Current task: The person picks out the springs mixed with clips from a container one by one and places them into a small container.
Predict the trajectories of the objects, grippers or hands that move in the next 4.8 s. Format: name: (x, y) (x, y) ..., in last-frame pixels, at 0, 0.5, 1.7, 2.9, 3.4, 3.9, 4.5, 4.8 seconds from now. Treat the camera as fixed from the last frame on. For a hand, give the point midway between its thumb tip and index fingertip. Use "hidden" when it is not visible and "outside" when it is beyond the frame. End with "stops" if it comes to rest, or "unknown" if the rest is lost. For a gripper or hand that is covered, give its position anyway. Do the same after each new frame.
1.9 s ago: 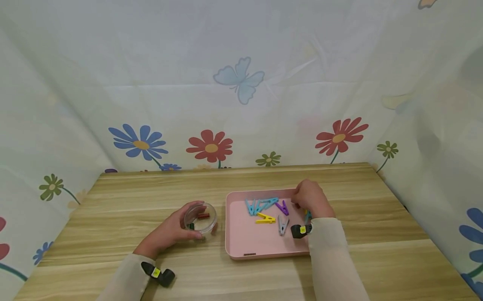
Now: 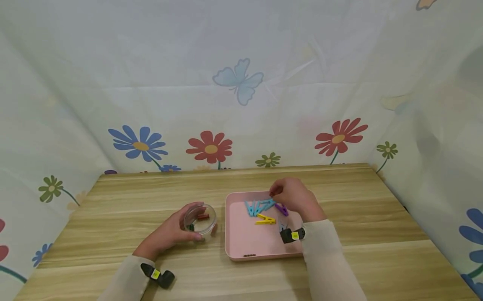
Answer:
short red spring: (272, 197) (260, 197) (234, 208) (214, 214) (205, 216) (199, 228) stops
right hand: (266, 196) (255, 198) (228, 209) (207, 214) (204, 213) (203, 216) (208, 212) (215, 207)

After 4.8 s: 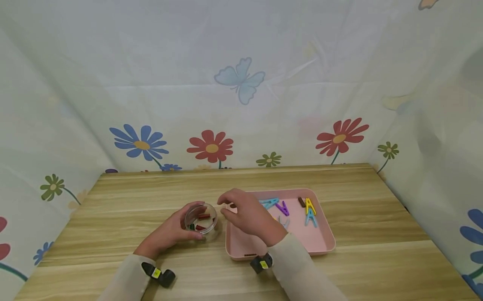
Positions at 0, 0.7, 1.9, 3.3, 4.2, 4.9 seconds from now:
right hand: (215, 206) (229, 198) (254, 186) (275, 184) (285, 189) (289, 192)

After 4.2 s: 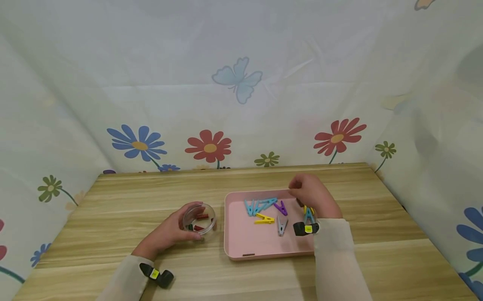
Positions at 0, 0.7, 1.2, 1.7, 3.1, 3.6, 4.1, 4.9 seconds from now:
short brown spring: (300, 202) (300, 202) (299, 203) (297, 204) (294, 206) hidden hidden (267, 199)
right hand: (283, 189) (287, 192) (287, 195) (287, 198) (282, 199) (279, 195) (274, 193) (259, 194)

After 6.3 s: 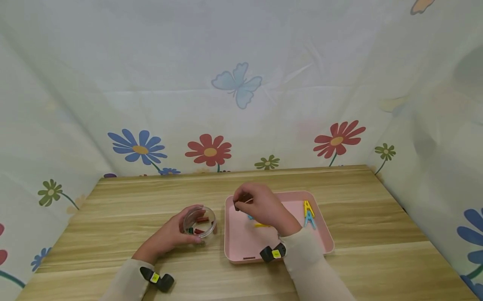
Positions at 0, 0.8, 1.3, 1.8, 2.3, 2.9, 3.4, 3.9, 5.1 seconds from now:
short brown spring: (237, 207) (220, 215) (202, 220) (202, 220) (203, 220) (211, 221) stops
right hand: (230, 202) (215, 210) (204, 217) (203, 218) (204, 218) (208, 220) (218, 223) (225, 231) (232, 250)

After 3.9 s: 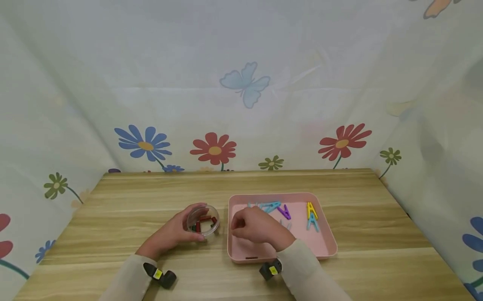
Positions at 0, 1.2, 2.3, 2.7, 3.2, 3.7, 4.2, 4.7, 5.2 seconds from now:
thin black spring: (252, 258) (252, 258) hidden hidden (247, 251) (244, 245) (240, 236) (235, 229) (231, 224)
right hand: (229, 230) (236, 249) (241, 254) (242, 255) (244, 250) (242, 242) (236, 234) (231, 228) (226, 223)

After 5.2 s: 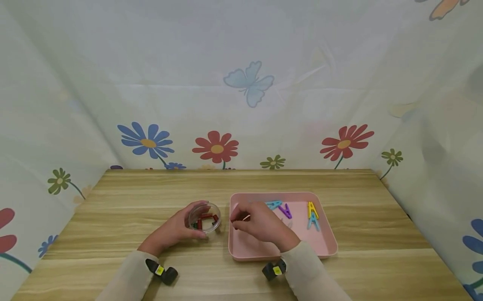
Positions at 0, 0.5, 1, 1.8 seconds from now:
thin black spring: (232, 222) (227, 218) (221, 216) (207, 218)
right hand: (227, 221) (222, 215) (216, 214) (208, 217)

